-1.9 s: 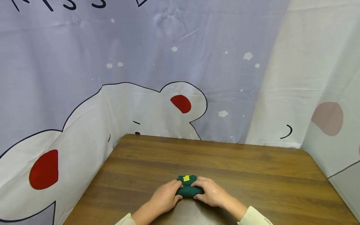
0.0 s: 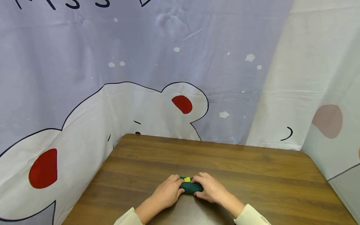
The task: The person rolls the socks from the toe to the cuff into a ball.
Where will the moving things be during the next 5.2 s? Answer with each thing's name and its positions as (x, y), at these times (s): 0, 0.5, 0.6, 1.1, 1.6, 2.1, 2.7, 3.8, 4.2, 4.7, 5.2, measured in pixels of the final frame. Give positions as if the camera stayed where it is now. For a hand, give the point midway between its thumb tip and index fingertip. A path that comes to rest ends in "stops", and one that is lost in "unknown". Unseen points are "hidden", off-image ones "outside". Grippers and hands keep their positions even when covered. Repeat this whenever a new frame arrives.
dark green pair of socks: (190, 186) (191, 187) (190, 188) (190, 188) (189, 184) (189, 183) (190, 183) (192, 175) (196, 175) (202, 181) (207, 186)
left hand: (182, 184) (181, 188) (181, 189) (182, 186) (181, 181) (184, 177) (183, 182) (187, 170) (191, 161) (200, 165) (207, 169)
right hand: (191, 187) (191, 188) (191, 188) (190, 186) (190, 180) (190, 182) (191, 181) (193, 177) (195, 178) (196, 186) (201, 191)

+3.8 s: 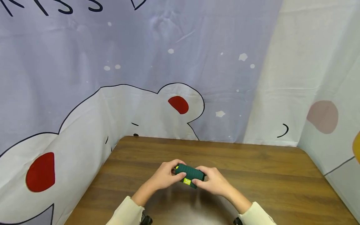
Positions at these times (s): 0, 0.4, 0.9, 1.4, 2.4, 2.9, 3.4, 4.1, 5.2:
dark green pair of socks: (190, 175) (193, 174) (199, 181) (204, 185) (208, 182) (204, 183) (202, 179) (204, 180) (207, 179)
left hand: (185, 170) (188, 161) (196, 164) (203, 169) (203, 172) (201, 174) (200, 172) (203, 174) (202, 180)
right hand: (190, 176) (192, 177) (194, 185) (198, 190) (200, 187) (200, 192) (207, 178) (205, 177) (215, 162)

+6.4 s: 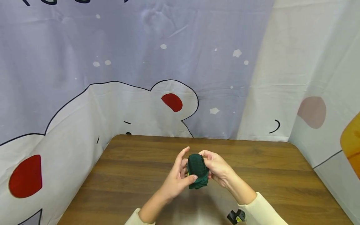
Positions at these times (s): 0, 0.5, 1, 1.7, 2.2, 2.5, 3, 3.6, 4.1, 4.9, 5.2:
dark green pair of socks: (197, 171) (195, 173) (189, 170) (193, 175) (193, 175) (195, 175) (193, 167) (198, 159) (201, 156) (199, 151) (198, 154)
left hand: (193, 163) (192, 168) (187, 165) (191, 169) (192, 170) (193, 170) (191, 163) (196, 154) (197, 152) (196, 150) (195, 153)
right hand: (195, 160) (193, 161) (197, 168) (201, 171) (201, 172) (203, 172) (205, 182) (195, 181) (208, 175) (206, 174) (207, 158)

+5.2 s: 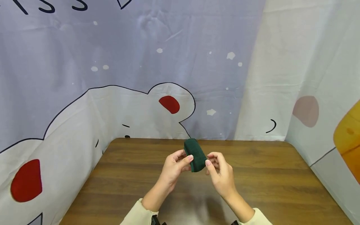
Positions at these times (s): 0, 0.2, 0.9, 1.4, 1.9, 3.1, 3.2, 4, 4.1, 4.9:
dark green pair of socks: (195, 155) (198, 160) (195, 165) (195, 164) (197, 164) (199, 166) (199, 167) (200, 173) (200, 174) (200, 177)
left hand: (192, 154) (193, 157) (190, 157) (190, 157) (192, 158) (194, 161) (194, 161) (195, 167) (195, 168) (196, 172)
right hand: (204, 159) (201, 154) (197, 159) (197, 159) (200, 158) (202, 160) (201, 160) (202, 166) (202, 167) (202, 171)

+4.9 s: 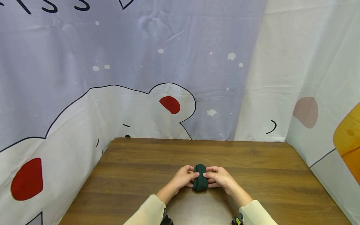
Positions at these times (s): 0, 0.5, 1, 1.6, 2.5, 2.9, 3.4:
left hand: (196, 172) (196, 173) (195, 174) (196, 173) (194, 172) (189, 169) (182, 168)
right hand: (202, 171) (202, 172) (201, 173) (202, 173) (203, 173) (205, 170) (211, 169)

